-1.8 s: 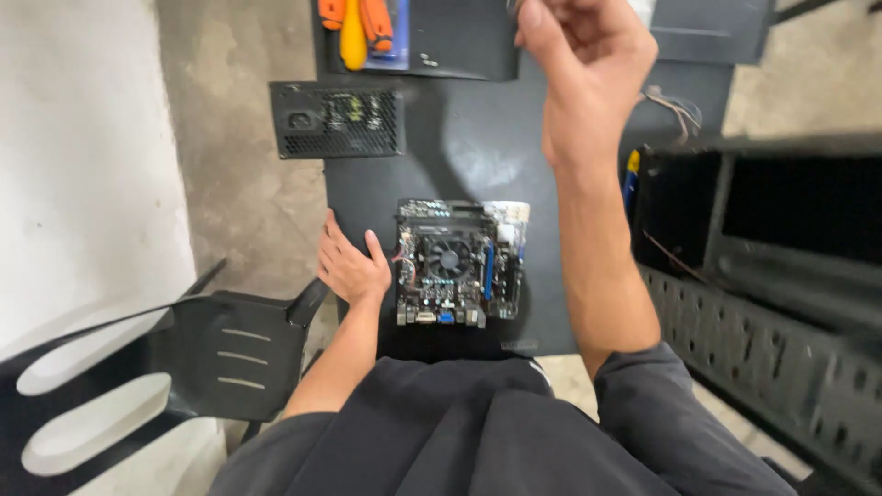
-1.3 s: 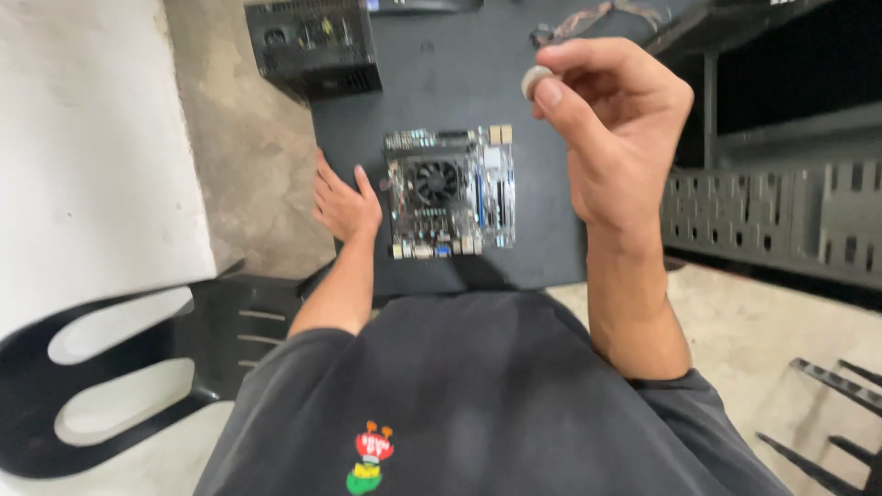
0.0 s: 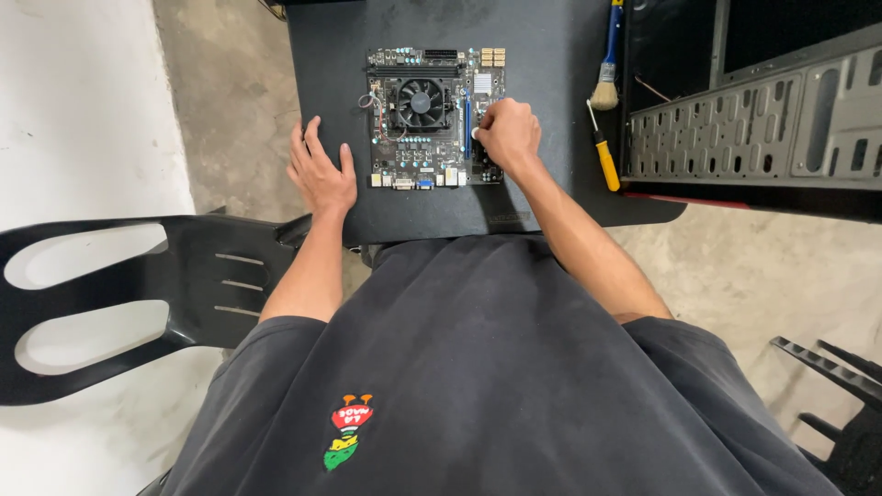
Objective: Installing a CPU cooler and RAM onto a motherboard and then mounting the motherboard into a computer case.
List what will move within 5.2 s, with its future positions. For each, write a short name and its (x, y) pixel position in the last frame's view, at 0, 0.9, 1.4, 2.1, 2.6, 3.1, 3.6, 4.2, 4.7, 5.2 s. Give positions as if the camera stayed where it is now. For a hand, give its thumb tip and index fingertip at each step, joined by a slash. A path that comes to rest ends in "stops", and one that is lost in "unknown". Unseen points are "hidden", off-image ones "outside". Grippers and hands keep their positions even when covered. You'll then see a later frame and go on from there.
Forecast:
green RAM stick: hidden hidden hidden hidden hidden outside outside (514, 120) (507, 145) (421, 97)
left hand: (342, 145)/(317, 119) (343, 145)/(320, 121) (344, 145)/(318, 119) (309, 129)/(306, 140) (314, 130)/(304, 137) (313, 125)/(309, 140) (319, 132)/(310, 137) (368, 155)/(353, 130) (366, 165)/(373, 166) (386, 93)/(394, 98)
right hand: (480, 133)/(480, 130) (493, 132)/(489, 123) (482, 136)/(484, 132) (475, 139)/(483, 135) outside outside outside (503, 126)/(507, 122) (501, 157)/(503, 150) (446, 95)/(436, 92)

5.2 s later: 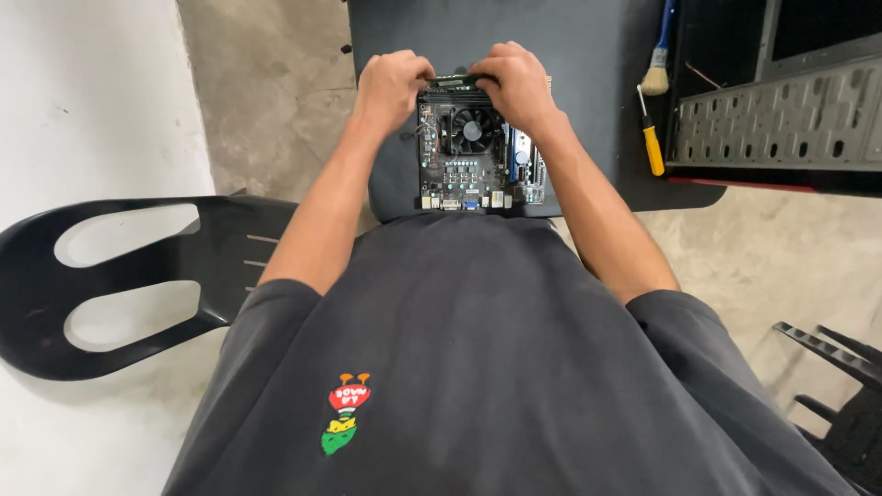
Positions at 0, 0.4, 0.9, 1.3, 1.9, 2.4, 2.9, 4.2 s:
left hand: (422, 76)/(429, 80) (424, 82)/(422, 82) (422, 77)/(421, 81) (422, 82)/(421, 87) (422, 85)/(420, 90) (421, 86)/(419, 93) (421, 85)/(419, 92) (442, 84)/(414, 89)
right hand: (481, 78)/(471, 74) (477, 80)/(472, 76) (472, 83)/(469, 76) (474, 93)/(471, 84) (508, 82)/(508, 83) (507, 85)/(505, 82) (507, 80)/(507, 80) (486, 91)/(517, 102)

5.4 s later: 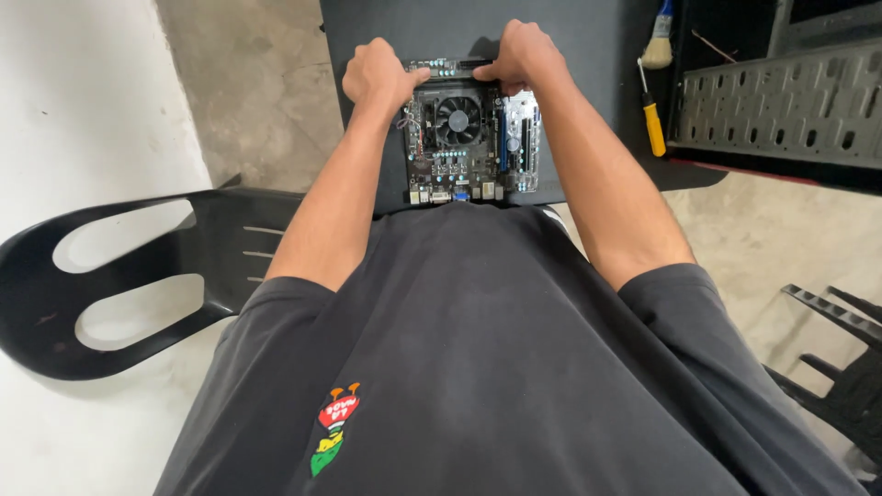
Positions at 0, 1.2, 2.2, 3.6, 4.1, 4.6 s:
green RAM stick: (452, 79) outside stops
motherboard with CPU fan: (471, 131) (470, 134) (488, 25) outside stops
blue and yellow paintbrush: (661, 28) (661, 28) (661, 28) outside outside outside
yellow-handled screwdriver: (650, 114) (650, 114) (650, 114) (612, 40) hidden hidden
left hand: (429, 70)/(391, 76) (398, 144)/(396, 145) (421, 49)/(413, 37) (416, 172)/(393, 123) stops
right hand: (476, 76)/(510, 84) (536, 157)/(543, 145) (547, 58)/(562, 39) (607, 43)/(616, 27) outside unknown

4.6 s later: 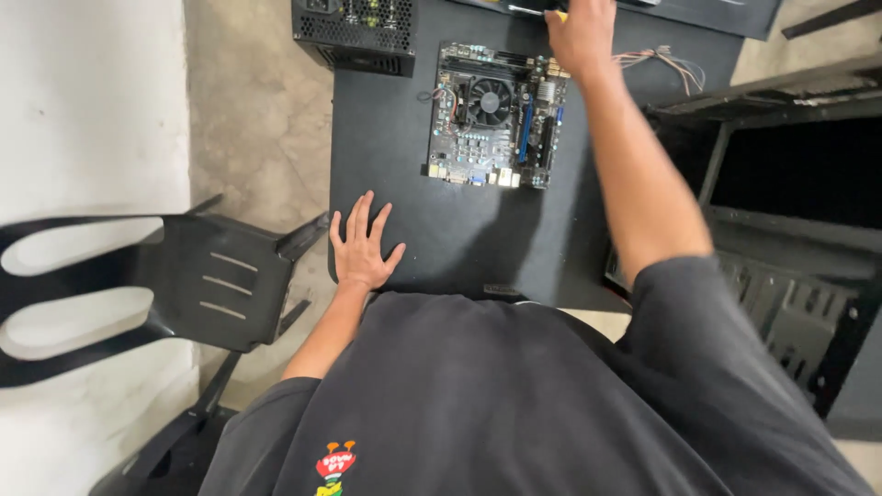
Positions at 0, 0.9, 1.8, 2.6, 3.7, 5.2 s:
blue and yellow paintbrush: (560, 42) (545, 16) (545, 16) (545, 16) (545, 16) hidden
black computer case: (786, 234) (786, 234) (839, 276) (686, 261) (768, 387) (638, 311)
left hand: (401, 244)/(387, 203) (500, 245)/(508, 219) (814, 358)/(813, 264) (618, 271)/(649, 214) (828, 483)/(843, 428) (552, 368)/(555, 369)

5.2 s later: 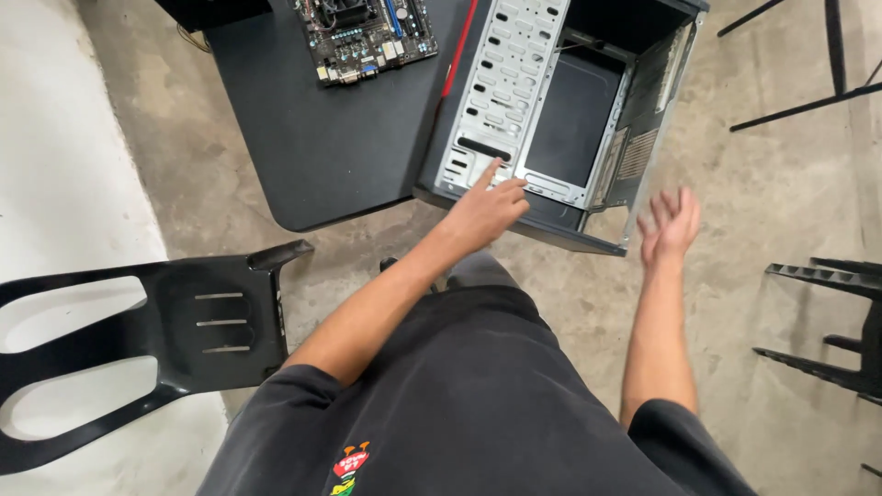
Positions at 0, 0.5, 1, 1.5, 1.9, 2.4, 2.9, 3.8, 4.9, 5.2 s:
black computer case: (565, 110) (534, 121) (458, 133) (456, 136) (456, 136) (456, 136) (456, 136) (468, 100) (445, 70) (445, 70)
left hand: (519, 209)/(521, 208) (498, 222)/(475, 213) (380, 164)/(367, 175) (502, 176)/(495, 170) (504, 118)/(497, 123) (490, 129)/(475, 118) (480, 123)/(456, 115) (448, 85)/(451, 59) (308, 63)/(303, 56) (309, 55)/(301, 45)
right hand: (683, 189)/(681, 186) (613, 188)/(642, 158) (482, 235)/(490, 228) (529, 129)/(528, 117) (504, 122)/(500, 120) (502, 116)/(505, 103) (483, 117)/(493, 89) (549, 73)/(542, 36) (404, 11)/outside (404, 9)/outside

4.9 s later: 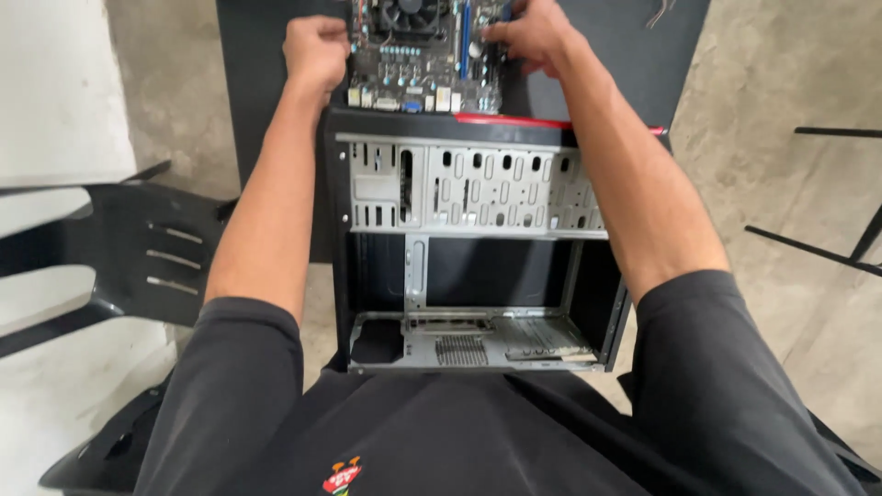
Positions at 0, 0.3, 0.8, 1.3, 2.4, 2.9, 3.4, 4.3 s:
motherboard with CPU fan: (425, 41) (427, 41) (450, 38) (465, 101) (559, 239) (537, 245) (520, 234) (507, 274)
left hand: (346, 40)/(342, 24) (349, 37)/(343, 17) (354, 31)/(350, 13) (331, 58)/(319, 19) (448, 220)/(451, 184) (435, 205)/(442, 193) (422, 210)/(425, 199) (417, 253)/(417, 231)
right hand: (484, 34)/(507, 19) (485, 35)/(508, 18) (522, 14)/(549, 8) (557, 60)/(563, 52) (620, 231)/(657, 197) (602, 241)/(640, 203) (568, 241)/(610, 216) (576, 272)/(587, 242)

